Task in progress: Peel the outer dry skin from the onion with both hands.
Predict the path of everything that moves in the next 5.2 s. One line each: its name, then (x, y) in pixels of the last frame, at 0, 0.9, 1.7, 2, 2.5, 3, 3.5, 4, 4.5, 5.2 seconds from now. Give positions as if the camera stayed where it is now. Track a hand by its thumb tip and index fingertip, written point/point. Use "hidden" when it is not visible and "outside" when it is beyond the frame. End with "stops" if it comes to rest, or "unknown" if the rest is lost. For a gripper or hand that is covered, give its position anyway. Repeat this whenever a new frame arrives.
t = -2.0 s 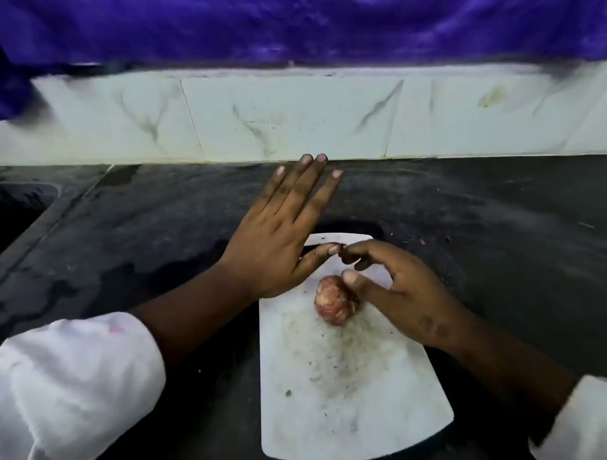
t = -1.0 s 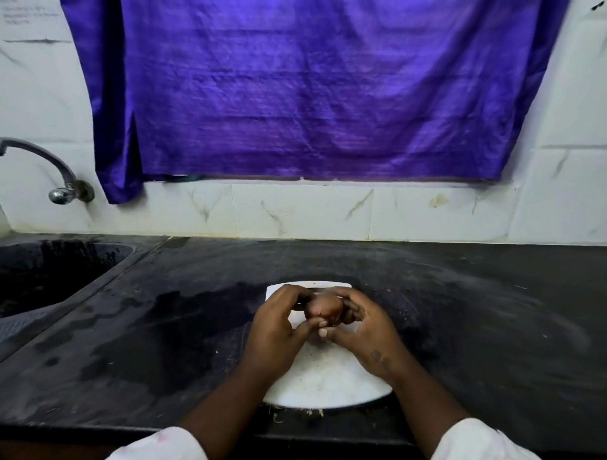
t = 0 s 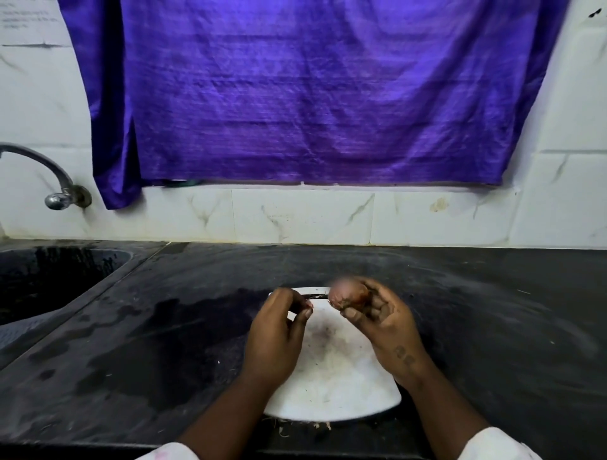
small red onion: (348, 294) (335, 297) (336, 298) (332, 298) (329, 295) (332, 301) (324, 309) (333, 311) (331, 307) (336, 305)
left hand: (306, 308)/(306, 308) (328, 299)/(327, 283) (322, 294)/(320, 295) (326, 294)/(321, 289) (329, 294)/(320, 281) (318, 297)/(323, 284) (308, 292)/(315, 294) (309, 286)/(311, 293) (302, 293)/(298, 304) (322, 297)/(328, 286)
right hand: (343, 314)/(352, 282) (327, 316)/(338, 287) (325, 321)/(337, 278) (328, 319)/(333, 276) (330, 314)/(335, 281) (327, 322)/(335, 281) (324, 324)/(324, 288) (325, 306)/(331, 294) (331, 307)/(330, 286) (333, 308)/(336, 285)

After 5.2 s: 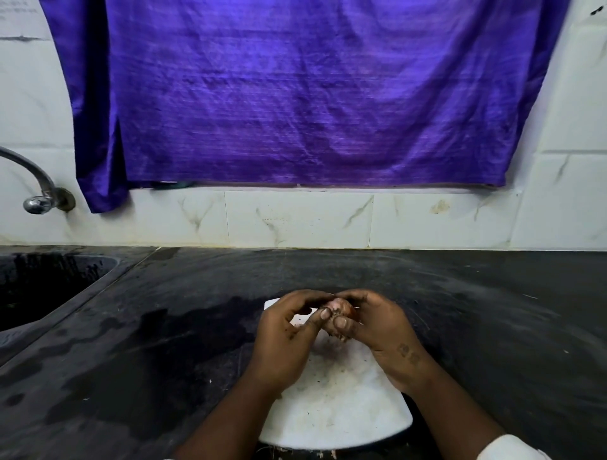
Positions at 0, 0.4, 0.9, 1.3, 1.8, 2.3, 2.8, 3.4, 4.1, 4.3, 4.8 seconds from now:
small red onion: (339, 317) (337, 320) (345, 307) (341, 314) (337, 313) (337, 315) (333, 314) (335, 315) (331, 311) (330, 311) (334, 305)
dry onion skin pieces: hidden hidden hidden hidden (347, 347) (331, 344) stops
left hand: (324, 308)/(330, 296) (321, 309)/(324, 309) (318, 307)/(320, 313) (341, 335)/(333, 300) (317, 303)/(323, 297) (328, 314)/(319, 310) (323, 312)/(319, 302) (308, 311)/(316, 286) (305, 304)/(314, 289) (301, 306)/(312, 294) (302, 305)/(311, 311)
right hand: (336, 321)/(338, 295) (335, 328)/(335, 298) (349, 306)/(349, 289) (338, 310)/(346, 304) (337, 317)/(330, 296) (323, 341)/(331, 295) (325, 344)/(336, 301) (325, 344)/(342, 305) (326, 337)/(339, 301) (328, 336)/(339, 301) (335, 322)/(342, 288)

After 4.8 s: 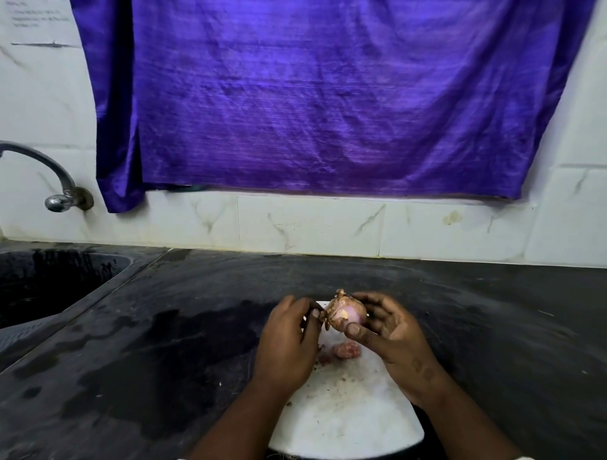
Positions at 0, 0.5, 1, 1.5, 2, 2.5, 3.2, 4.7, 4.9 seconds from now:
left hand: (313, 311)/(322, 318) (329, 313)/(328, 295) (322, 319)/(327, 294) (327, 316)/(326, 290) (315, 313)/(318, 289) (326, 318)/(328, 291) (326, 315)/(325, 284) (331, 314)/(331, 305) (328, 315)/(332, 308)

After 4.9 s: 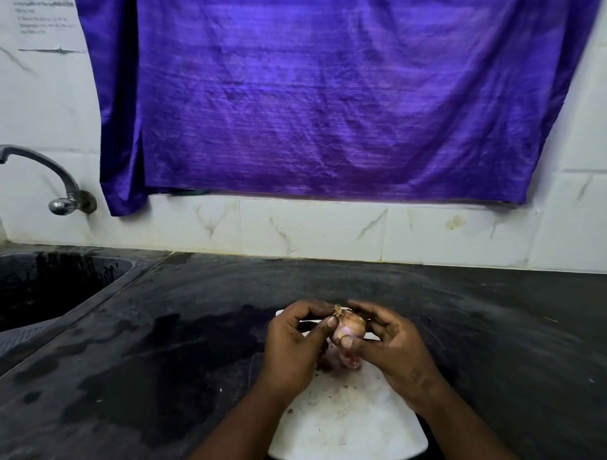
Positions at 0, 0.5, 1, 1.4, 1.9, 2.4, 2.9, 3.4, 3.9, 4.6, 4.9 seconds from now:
small red onion: (348, 327) (343, 331) (350, 331) (345, 332) (350, 324) (347, 329) (352, 324) (351, 326) (352, 322) (351, 319) (354, 313)
left hand: (331, 320)/(335, 313) (318, 310)/(325, 311) (337, 318)/(341, 312) (325, 317)/(330, 320) (319, 312)/(333, 305) (326, 319)/(334, 314) (331, 318)/(335, 313) (331, 319)/(330, 323) (333, 312)/(330, 323) (313, 313)/(314, 324) (321, 328)/(326, 323)
right hand: (344, 344)/(348, 307) (338, 347)/(340, 313) (345, 342)/(342, 310) (340, 344)/(339, 315) (349, 334)/(350, 303) (346, 337)/(343, 309) (347, 342)/(353, 309) (343, 347)/(353, 313) (351, 336)/(355, 306) (355, 324)/(355, 300) (368, 317)/(359, 296)

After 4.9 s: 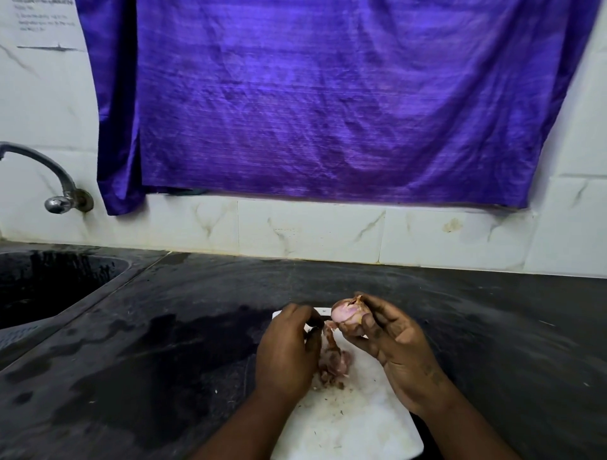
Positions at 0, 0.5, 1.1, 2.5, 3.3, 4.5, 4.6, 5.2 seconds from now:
left hand: (318, 330)/(323, 325) (334, 318)/(338, 302) (331, 322)/(330, 334) (337, 332)/(339, 320) (338, 328)/(341, 324) (340, 325)/(341, 306) (338, 326)/(343, 312) (346, 331)/(343, 309)

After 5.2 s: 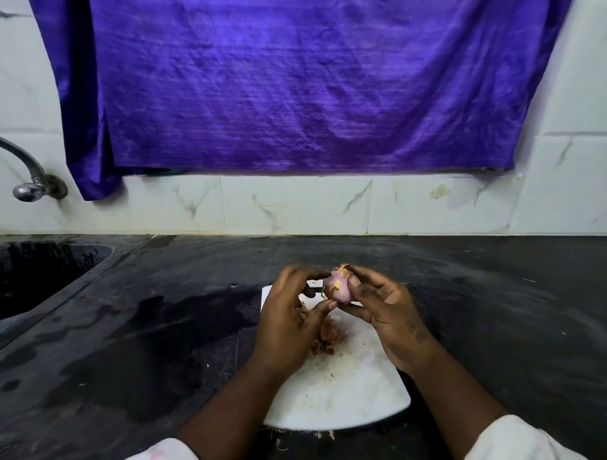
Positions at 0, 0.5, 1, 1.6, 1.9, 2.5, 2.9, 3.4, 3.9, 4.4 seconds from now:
small red onion: (340, 285) (340, 287) (351, 277) (346, 284) (341, 290) (343, 293) (342, 295) (342, 295) (342, 287) (343, 280)
left hand: (333, 299)/(329, 278) (331, 299)/(325, 293) (331, 298)/(327, 297) (321, 290)/(326, 279) (331, 293)/(329, 276) (324, 292)/(326, 281) (321, 296)/(325, 287) (321, 297)/(323, 292) (305, 291)/(305, 296) (304, 293)/(298, 299)
right hand: (353, 281)/(345, 266) (351, 283)/(341, 268) (369, 269)/(353, 262) (365, 274)/(348, 269) (354, 281)/(339, 268) (331, 307)/(342, 275) (332, 308)/(344, 279) (331, 314)/(345, 281) (339, 299)/(343, 268) (359, 283)/(348, 260)

